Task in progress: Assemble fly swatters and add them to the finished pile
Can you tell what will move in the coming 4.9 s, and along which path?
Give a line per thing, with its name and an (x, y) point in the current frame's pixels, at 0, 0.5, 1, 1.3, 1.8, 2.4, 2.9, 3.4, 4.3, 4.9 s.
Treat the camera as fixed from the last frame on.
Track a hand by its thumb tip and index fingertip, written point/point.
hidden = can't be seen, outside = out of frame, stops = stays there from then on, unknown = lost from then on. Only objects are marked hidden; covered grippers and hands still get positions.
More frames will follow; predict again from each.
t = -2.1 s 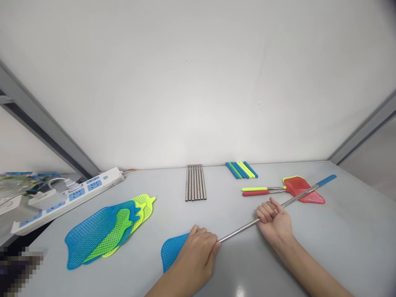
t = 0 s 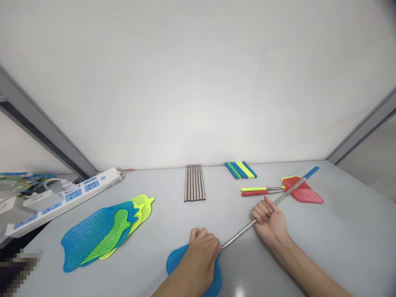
left hand: (218, 245)/(215, 263) (219, 245)/(215, 264) (219, 245)/(217, 265) (220, 246)/(217, 265) (227, 251)/(223, 261) (227, 256)/(223, 269) (226, 251)/(219, 267) (226, 251)/(218, 268) (227, 252)/(226, 268) (227, 248)/(226, 265)
right hand: (266, 198)/(272, 212) (265, 200)/(271, 215) (263, 202)/(270, 218) (261, 201)/(268, 216) (264, 193)/(268, 202) (268, 191)/(273, 205) (267, 194)/(270, 209) (263, 198)/(266, 213) (261, 195)/(266, 210) (262, 194)/(265, 205)

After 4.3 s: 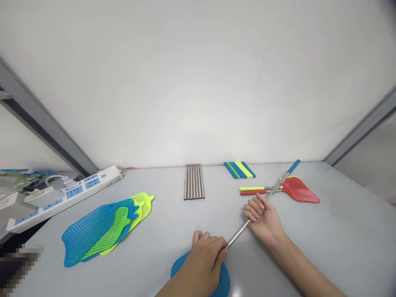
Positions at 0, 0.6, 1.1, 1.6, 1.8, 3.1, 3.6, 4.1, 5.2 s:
blue fly swatter with telescopic metal handle: (243, 229) (241, 227) (241, 224) (242, 220) (242, 219) (238, 218) (239, 214) (239, 213) (237, 221)
left hand: (225, 249)/(224, 264) (225, 245)/(224, 261) (227, 244)/(221, 255) (224, 232)/(223, 247) (222, 231)/(221, 245) (215, 234)/(213, 241) (208, 225)/(204, 236) (212, 225)/(207, 232) (213, 230)/(208, 245)
right hand: (259, 194)/(264, 208) (260, 193)/(263, 204) (265, 188)/(265, 197) (267, 190)/(270, 192) (266, 190)/(270, 192) (268, 191)/(273, 196) (268, 192)/(275, 205) (269, 192)/(276, 206) (270, 196)/(275, 212)

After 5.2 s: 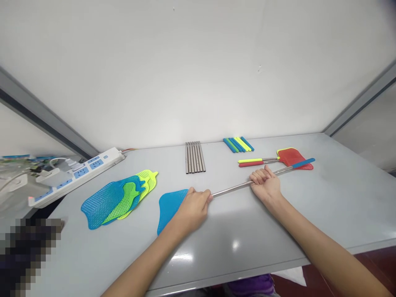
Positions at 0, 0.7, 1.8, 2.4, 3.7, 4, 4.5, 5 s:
right hand: (265, 166)/(269, 178) (262, 168)/(267, 181) (257, 170)/(263, 183) (258, 163)/(264, 171) (271, 159)/(275, 168) (271, 160)/(276, 173) (264, 165)/(270, 177) (264, 165)/(266, 179)

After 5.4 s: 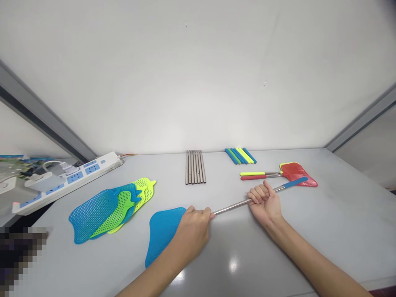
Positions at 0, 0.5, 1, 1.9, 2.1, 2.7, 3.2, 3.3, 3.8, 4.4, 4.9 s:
blue fly swatter with telescopic metal handle: (229, 208) (229, 207) (230, 206) (231, 201) (229, 201) (234, 203) (237, 204) (236, 205) (233, 207) stops
left hand: (211, 215)/(209, 226) (211, 215)/(209, 225) (213, 214)/(210, 225) (213, 208)/(210, 215) (212, 208)/(208, 216) (211, 214)/(207, 226) stops
right hand: (264, 182)/(269, 197) (264, 182)/(267, 197) (264, 180)/(267, 196) (266, 178)/(271, 193) (264, 179)/(270, 193) (267, 176)/(275, 189) (269, 179)/(277, 191) (269, 180)/(276, 192) (265, 183)/(271, 196) (262, 184)/(268, 197) (260, 184)/(267, 197)

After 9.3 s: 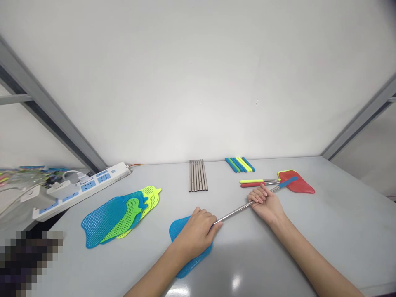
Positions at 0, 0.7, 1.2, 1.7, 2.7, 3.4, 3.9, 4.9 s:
blue fly swatter with telescopic metal handle: (235, 212) (235, 214) (235, 214) (235, 215) (235, 214) (246, 200) (251, 200) (246, 203)
left hand: (221, 223)/(215, 234) (220, 223)/(217, 234) (220, 224)/(219, 233) (220, 226)/(220, 234) (218, 227)/(218, 234) (203, 201)/(200, 185) (210, 205)/(214, 205) (213, 210)/(213, 209)
right hand: (261, 184)/(268, 196) (261, 184)/(268, 196) (261, 185)/(268, 196) (260, 186)/(268, 196) (260, 186)/(268, 195) (274, 182)/(281, 191) (276, 181)/(284, 191) (271, 181)/(277, 193)

